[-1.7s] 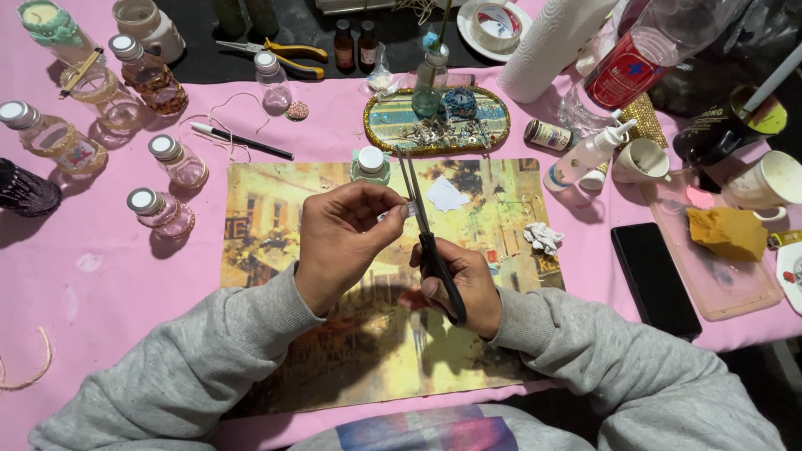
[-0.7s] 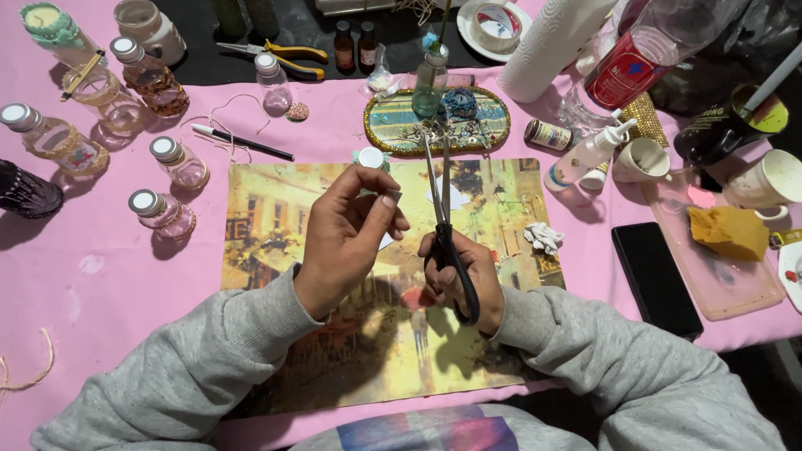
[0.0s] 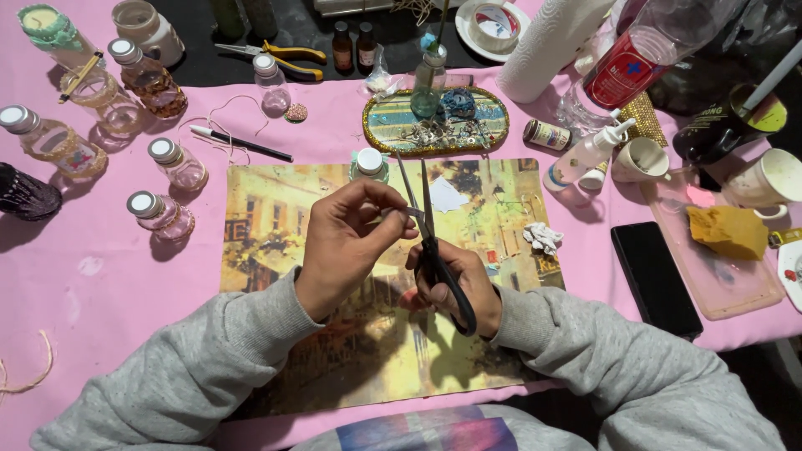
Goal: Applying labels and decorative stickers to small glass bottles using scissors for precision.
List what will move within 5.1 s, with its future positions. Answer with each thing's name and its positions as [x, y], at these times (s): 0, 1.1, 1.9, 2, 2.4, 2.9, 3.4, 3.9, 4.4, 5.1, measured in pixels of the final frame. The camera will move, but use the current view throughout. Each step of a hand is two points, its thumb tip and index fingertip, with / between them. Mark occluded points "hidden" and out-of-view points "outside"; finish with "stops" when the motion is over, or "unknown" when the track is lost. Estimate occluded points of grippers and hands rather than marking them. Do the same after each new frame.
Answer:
right hand: [439, 291]/[411, 262] [435, 291]/[408, 266] [426, 283]/[407, 265] [426, 285]/[407, 266] [423, 283]/[407, 265] [426, 284]/[408, 265] [426, 286]/[407, 266] [423, 285]/[408, 266] stops

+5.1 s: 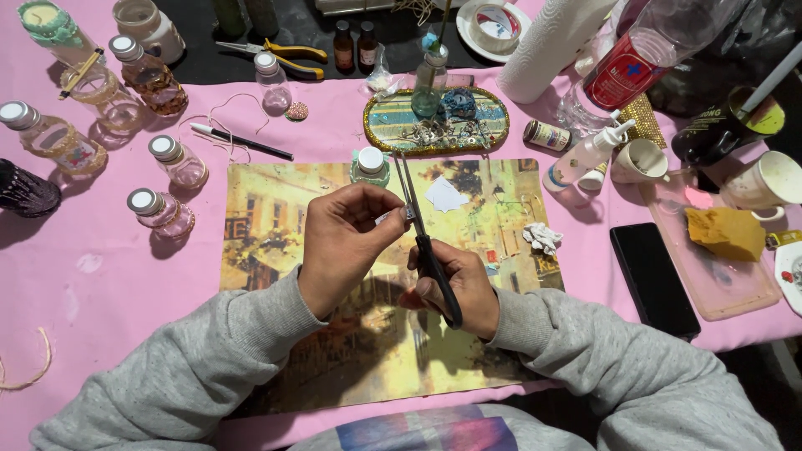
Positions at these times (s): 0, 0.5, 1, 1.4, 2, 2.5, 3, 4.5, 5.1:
black-handled scissors: [422, 239] [440, 232] [436, 236] [432, 247] [428, 241] [456, 229] [451, 236] [451, 227] [426, 243]
small printed label: [407, 213] [406, 209] [411, 209] [379, 208] hidden hidden [411, 244] [413, 199] [407, 199]
left hand: [402, 214]/[401, 209] [403, 213]/[403, 207] [406, 211]/[402, 206] [373, 203]/[383, 209] [400, 207]/[395, 213] [406, 223]/[404, 219] [409, 248]/[413, 197] [409, 217]/[412, 191] [407, 217]/[407, 194]
right hand: [421, 283]/[412, 267] [442, 268]/[421, 256] [438, 275]/[417, 257] [441, 294]/[409, 270] [430, 290]/[411, 263] [453, 267]/[431, 241] [423, 253]/[440, 226] [448, 258]/[431, 238] [423, 286]/[410, 265]

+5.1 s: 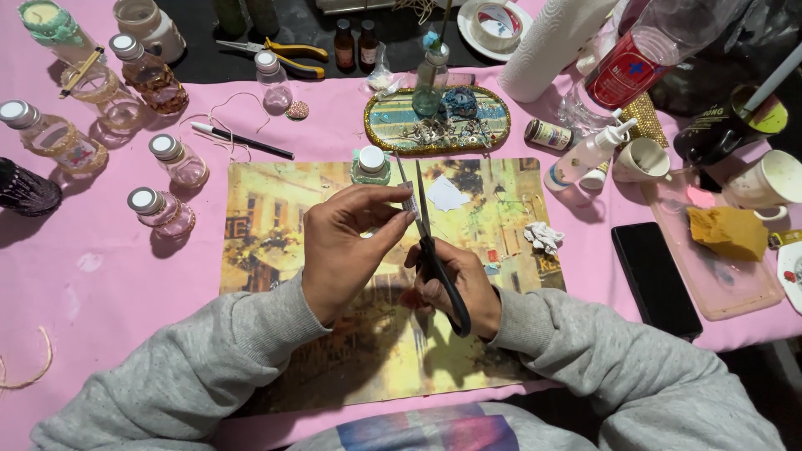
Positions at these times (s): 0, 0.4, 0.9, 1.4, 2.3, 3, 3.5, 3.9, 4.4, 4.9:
black-handled scissors: [427, 243] [426, 243] [426, 243] [425, 241] [425, 240] [425, 239] [424, 239] [425, 239] [426, 238] [446, 222]
right hand: [425, 286]/[411, 265] [427, 284]/[411, 267] [424, 283]/[411, 268] [426, 282]/[412, 268] [422, 283]/[415, 271] [421, 283]/[413, 266] [419, 281]/[414, 267] [412, 281]/[416, 271] [411, 281]/[418, 273] [426, 253]/[428, 258]

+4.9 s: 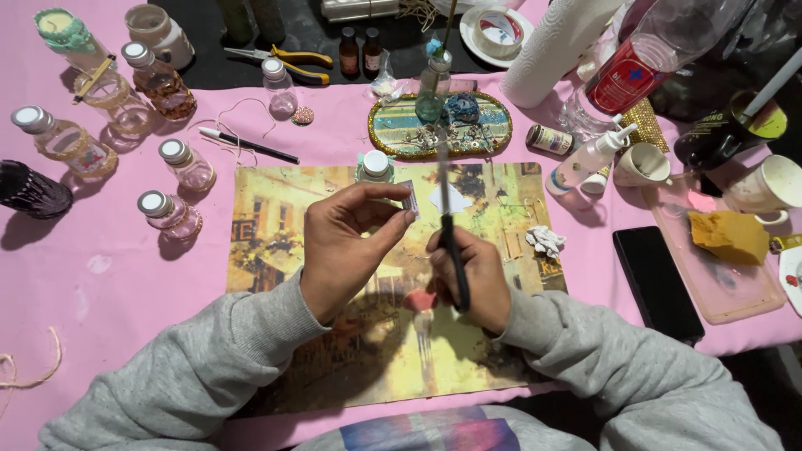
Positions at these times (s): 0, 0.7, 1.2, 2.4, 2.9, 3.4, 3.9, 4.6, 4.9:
black-handled scissors: [447, 223] [446, 224] [468, 212] [441, 272] stops
small printed label: [410, 198] [411, 200] [410, 200] [420, 219] [426, 235] [428, 234] [429, 240] stops
left hand: [408, 217]/[406, 194] [408, 217]/[406, 192] [405, 218]/[412, 193] [415, 222]/[414, 212] [418, 232]/[422, 220] [418, 231]/[425, 224] [419, 234]/[426, 230] [422, 243]/[429, 237] [422, 242]/[428, 239]
right hand: [427, 253]/[429, 259] [446, 236]/[436, 251] [457, 248]/[468, 240] [455, 220]/[440, 206] [439, 230]/[425, 231] [443, 231]/[429, 233] [439, 232]/[433, 236] [440, 242]/[435, 246] [439, 242]/[437, 248]

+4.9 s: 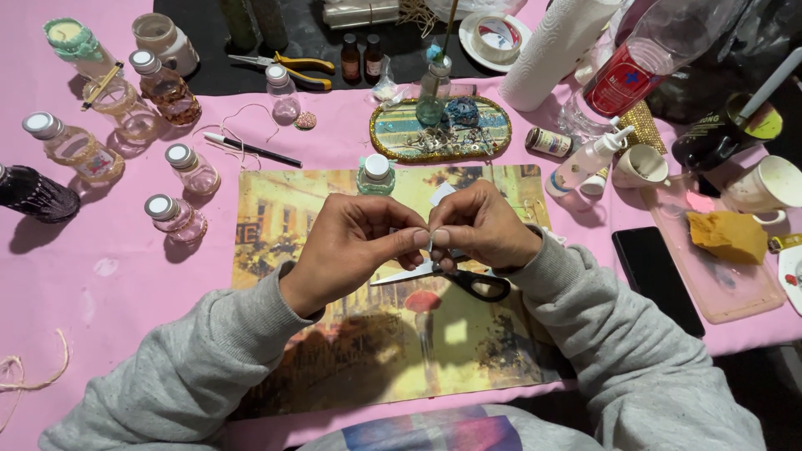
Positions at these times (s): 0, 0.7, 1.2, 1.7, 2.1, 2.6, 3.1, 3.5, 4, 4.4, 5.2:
small printed label: [430, 239] [429, 227] [413, 217] [411, 224] [411, 225] [431, 166] [466, 137] [474, 169] [428, 204] [414, 211] [413, 214]
glass bottle with mint lace trim and silver cap: [376, 180] [376, 180] [376, 180] [376, 180] [376, 180] [376, 180] [388, 178] [402, 186] [405, 182] [409, 189] [408, 190]
left hand: [420, 236]/[426, 233] [421, 238]/[422, 230] [402, 214]/[408, 177] [390, 213]/[398, 178] [391, 214]/[398, 181] [386, 205]/[351, 137] [387, 192]/[407, 181] [415, 242]/[418, 183] [417, 245]/[419, 177] [421, 254]/[424, 182] [413, 233]/[422, 181]
right hand: [438, 236]/[435, 243] [428, 222]/[427, 230] [443, 199]/[445, 196] [424, 221]/[432, 215] [424, 215]/[430, 214] [451, 170]/[449, 173] [479, 159]/[480, 146] [499, 167]/[492, 172] [457, 198]/[454, 201] [439, 213]/[441, 211] [434, 212]/[439, 214]

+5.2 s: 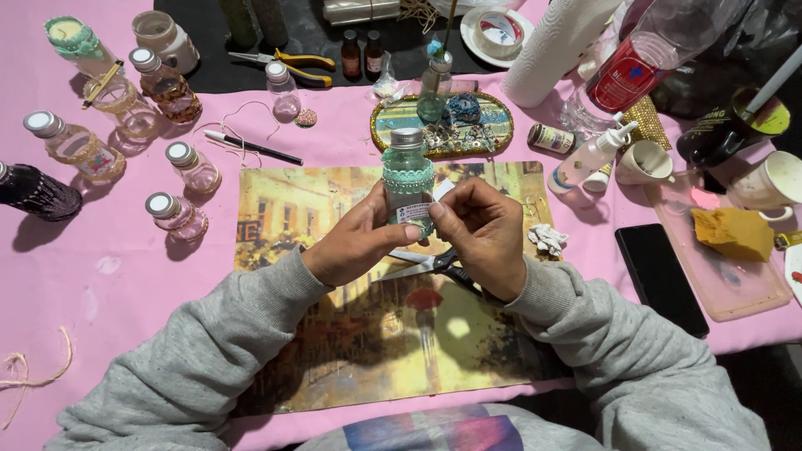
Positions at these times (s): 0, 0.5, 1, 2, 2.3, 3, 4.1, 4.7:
small printed label: [414, 212] [415, 213] [415, 214] [415, 213] [415, 213] [414, 218] [415, 214] [427, 228]
glass bottle with mint lace trim and silver cap: [409, 187] [410, 188] [409, 187] [410, 188] [410, 188] [410, 193] [413, 187] [426, 198]
left hand: [413, 231]/[423, 179] [406, 217]/[425, 180] [415, 240]/[423, 177] [406, 219]/[423, 179] [405, 216]/[425, 178] [401, 217]/[425, 181] [396, 206]/[421, 177] [372, 201]/[434, 185]
right hand: [435, 210]/[440, 212] [434, 210]/[440, 212] [440, 212]/[441, 214] [435, 211]/[439, 213] [435, 211]/[439, 212] [432, 213]/[446, 214] [430, 204]/[427, 199] [404, 240]/[408, 190]

